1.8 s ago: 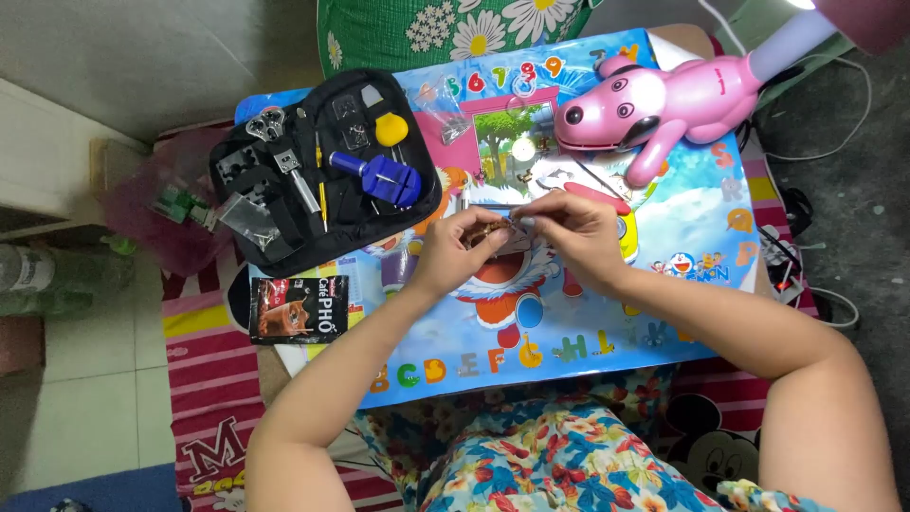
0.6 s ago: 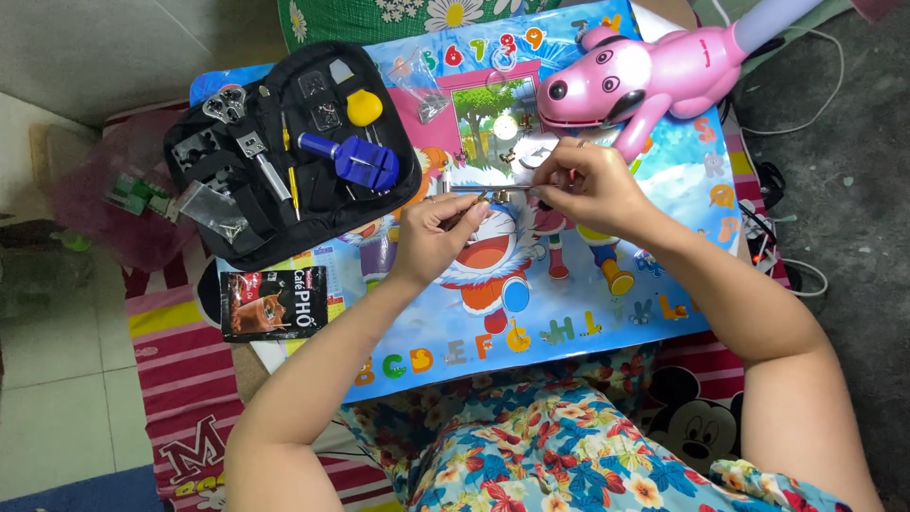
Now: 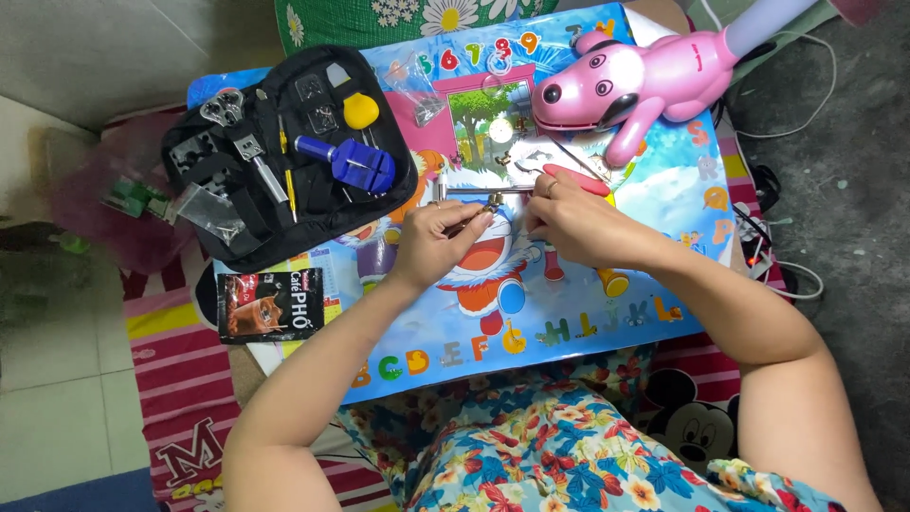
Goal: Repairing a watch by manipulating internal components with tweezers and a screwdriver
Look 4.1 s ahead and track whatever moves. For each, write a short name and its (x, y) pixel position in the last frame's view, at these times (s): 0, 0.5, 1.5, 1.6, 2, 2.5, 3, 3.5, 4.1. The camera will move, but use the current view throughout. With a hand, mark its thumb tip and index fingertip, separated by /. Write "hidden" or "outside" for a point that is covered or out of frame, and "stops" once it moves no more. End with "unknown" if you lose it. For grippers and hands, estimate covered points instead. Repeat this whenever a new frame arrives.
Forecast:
metal watch band: (462, 223) (472, 234) (484, 233) (483, 233) (488, 235) (493, 237) (478, 235) stops
left hand: (489, 214)/(492, 210) (495, 224)/(496, 218) (492, 229)/(493, 221) (494, 232)/(493, 222) (486, 236)/(491, 222) (495, 229)/(487, 235) (497, 226)/(490, 228) (491, 223)/(489, 221) (496, 232)/(491, 227)
right hand: (543, 231)/(535, 229) (516, 209)/(503, 204) (511, 219)/(500, 221) (508, 221)/(499, 219) (513, 228)/(504, 224) (504, 231)/(496, 226) (502, 225)/(494, 224) (516, 204)/(509, 203) (504, 225)/(495, 226)

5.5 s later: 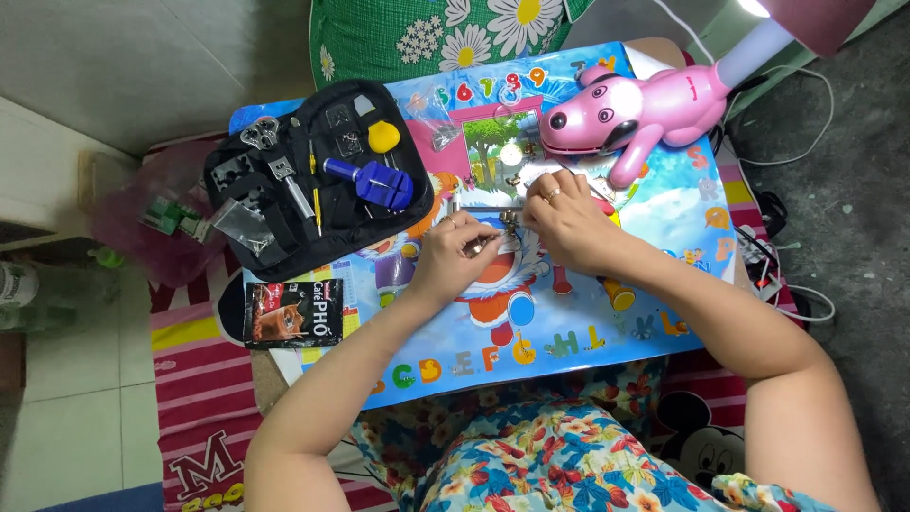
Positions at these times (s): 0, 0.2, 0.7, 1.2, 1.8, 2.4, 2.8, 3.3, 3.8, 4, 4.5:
metal watch band: (478, 243) (476, 239) (482, 247) (485, 248) (483, 247) (477, 248) (473, 245) (472, 238) (472, 237) (470, 238) (458, 233)
right hand: (534, 216)/(533, 221) (531, 211)/(533, 212) (518, 231)/(521, 223) (516, 238)/(515, 229) (521, 247)/(514, 238) (504, 248)/(506, 242) (504, 250)/(497, 246) (501, 255)/(500, 251) (514, 231)/(502, 235) (519, 228)/(511, 229) (518, 222)/(508, 224)

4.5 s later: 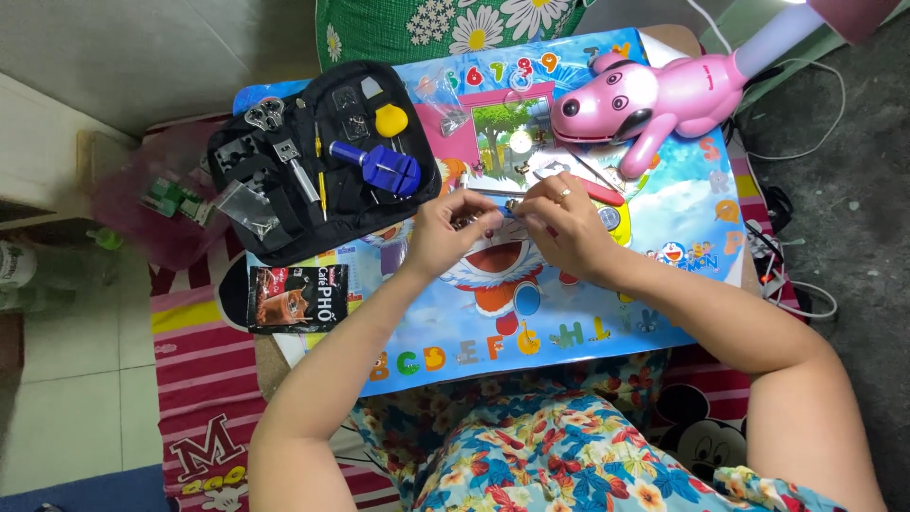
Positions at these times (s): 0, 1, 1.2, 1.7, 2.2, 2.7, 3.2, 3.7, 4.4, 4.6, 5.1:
left hand: (499, 217)/(498, 206) (495, 209)/(492, 198) (496, 208)/(492, 197) (487, 202)/(482, 191) (490, 202)/(484, 191) (492, 208)/(486, 191) (497, 221)/(495, 195) (502, 224)/(504, 198) (504, 228)/(508, 181) stops
right hand: (527, 209)/(517, 211) (503, 222)/(501, 222) (503, 218)/(501, 219) (510, 222)/(497, 215) (514, 223)/(500, 212) (519, 241)/(508, 235) (526, 215)/(512, 209) (520, 218)/(507, 211) (522, 215)/(513, 207) (550, 189)/(540, 187) (560, 208)/(550, 208)

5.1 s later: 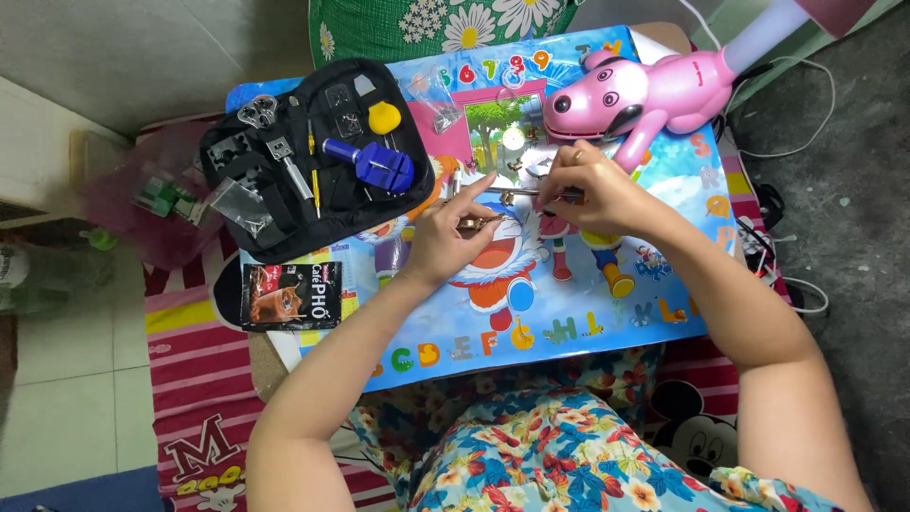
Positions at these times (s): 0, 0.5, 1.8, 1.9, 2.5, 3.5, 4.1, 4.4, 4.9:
left hand: (495, 222)/(499, 176) (493, 221)/(496, 175) (493, 224)/(501, 177) (491, 222)/(499, 175) (498, 221)/(499, 173) (499, 222)/(499, 172) (500, 229)/(496, 169) (499, 233)/(505, 200) (501, 231)/(498, 227)
right hand: (553, 204)/(543, 205) (531, 213)/(529, 216) (510, 214)/(505, 211) (517, 209)/(505, 208) (520, 201)/(506, 203) (506, 219)/(497, 219) (504, 228)/(498, 220) (505, 226)/(500, 217) (501, 231)/(504, 228)

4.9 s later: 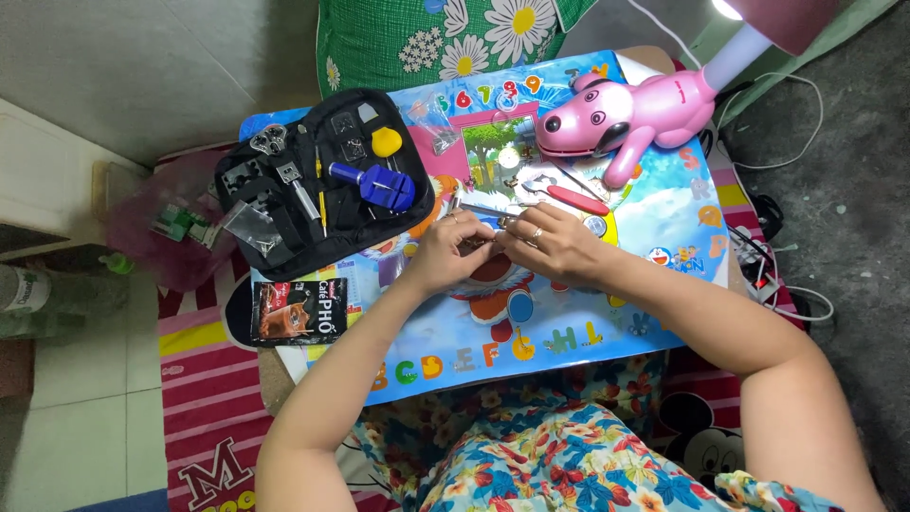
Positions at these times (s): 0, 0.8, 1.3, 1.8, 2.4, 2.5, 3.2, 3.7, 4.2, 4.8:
metal watch band: (475, 242) (467, 239) (468, 240) (467, 237) (464, 236) (465, 235) (459, 231) (450, 219) (460, 224) (460, 229)
small metal hammer: (500, 213) (500, 213) (507, 215) (505, 210) (519, 251) (522, 249) (536, 237) (526, 223) (501, 205) (501, 205)
left hand: (499, 245)/(497, 241) (483, 235)/(483, 235) (483, 234)/(484, 235) (483, 234)/(484, 235) (482, 234)/(482, 231) (481, 235)/(479, 233) (481, 227)/(480, 224) (468, 213)/(463, 216) (481, 231)/(475, 220) (484, 233)/(487, 226)
right hand: (498, 244)/(501, 241) (578, 200)/(572, 195) (549, 226)/(540, 220) (547, 236)/(530, 215) (557, 284)/(560, 285) (563, 288)/(564, 286) (576, 272)/(576, 271) (570, 234)/(575, 237) (504, 224)/(501, 217) (524, 230)/(521, 223)

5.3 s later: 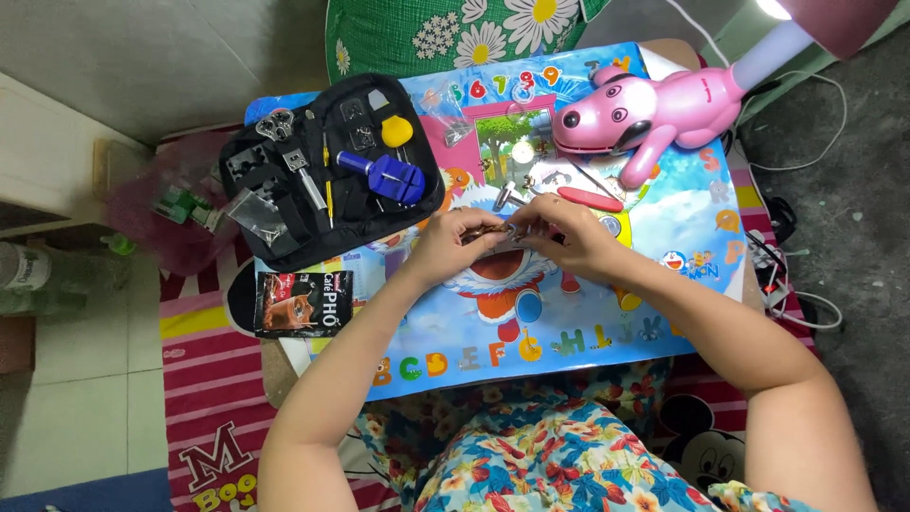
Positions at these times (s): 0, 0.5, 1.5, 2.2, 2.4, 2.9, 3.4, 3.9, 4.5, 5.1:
metal watch band: (483, 232) (488, 238) (493, 249) (467, 240) (461, 202) (455, 199) (501, 243) stops
left hand: (503, 237)/(509, 230) (506, 243)/(510, 237) (512, 252)/(512, 250) (500, 237)/(499, 233) (481, 206)/(479, 214) (466, 196)/(472, 205) (506, 241)/(507, 243) (509, 241)/(505, 243) (509, 244)/(501, 247) (515, 246)/(503, 245)
right hand: (525, 240)/(514, 228) (528, 240)/(515, 230) (531, 250)/(515, 232) (516, 251)/(504, 245) (493, 318)/(487, 317) (547, 222)/(547, 216) (538, 245)/(532, 244) (532, 229)/(523, 225) (515, 229)/(507, 231) (527, 240)/(516, 238)

